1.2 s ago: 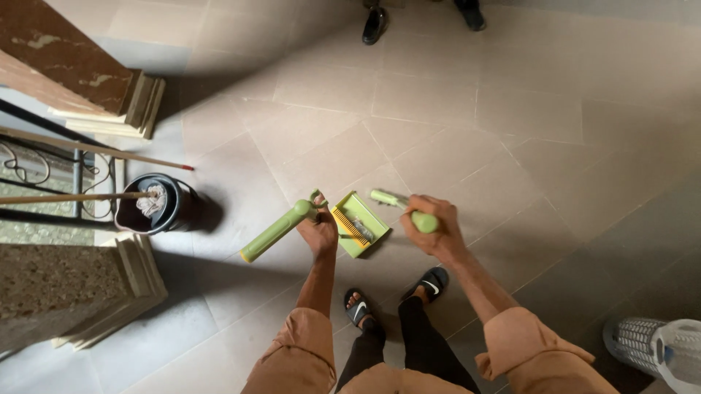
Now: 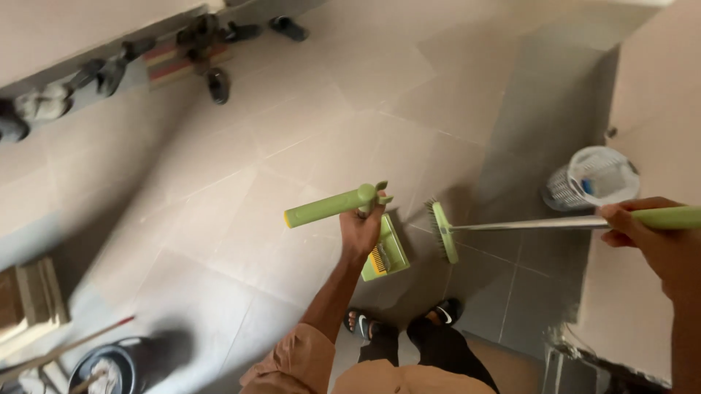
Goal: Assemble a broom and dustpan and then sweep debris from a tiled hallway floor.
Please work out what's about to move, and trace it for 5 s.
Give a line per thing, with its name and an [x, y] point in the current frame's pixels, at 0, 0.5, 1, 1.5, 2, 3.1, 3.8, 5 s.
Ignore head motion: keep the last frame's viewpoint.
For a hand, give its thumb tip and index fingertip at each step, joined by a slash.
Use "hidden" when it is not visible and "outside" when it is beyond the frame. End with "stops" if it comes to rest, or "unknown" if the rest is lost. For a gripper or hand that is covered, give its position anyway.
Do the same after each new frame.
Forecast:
green long-handled dustpan: [383, 250] [437, 234] [356, 240] [247, 293] [222, 306] [213, 310] [212, 309] [228, 302]
green broom with metal pole: [559, 223] [610, 245] [483, 200] [340, 200] [277, 203] [222, 219] [217, 217] [247, 207]
left hand: [381, 197]/[380, 194] [409, 173]/[406, 196] [305, 200]/[314, 215] [168, 285]/[184, 287] [142, 304]/[165, 309] [130, 314]/[152, 319] [138, 309]/[157, 314] [161, 296]/[177, 299]
right hand: [608, 207]/[611, 213] [652, 229]/[660, 232] [497, 190]/[507, 193] [351, 192]/[351, 188] [277, 185]/[280, 183] [209, 206]/[211, 205] [208, 200]/[218, 199] [250, 183]/[257, 188]

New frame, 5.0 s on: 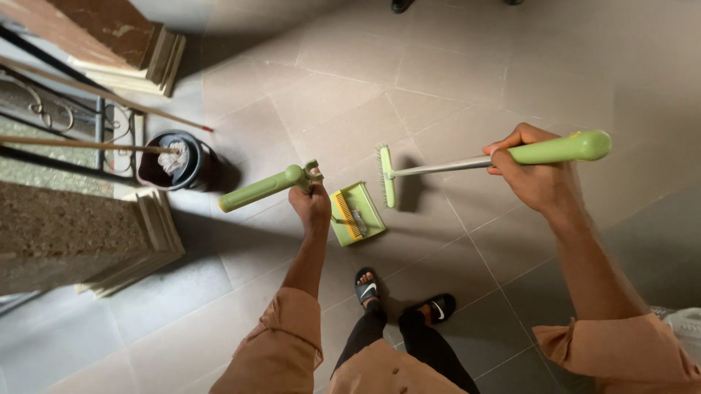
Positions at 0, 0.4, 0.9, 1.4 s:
green long-handled dustpan: [353, 214] [416, 217] [567, 273] outside
green broom with metal pole: [471, 164] [569, 192] outside outside
left hand: [314, 170]/[319, 181] [402, 157]/[402, 168] [607, 207]/[571, 223] outside
right hand: [496, 148]/[498, 156] [594, 195]/[610, 191] outside outside

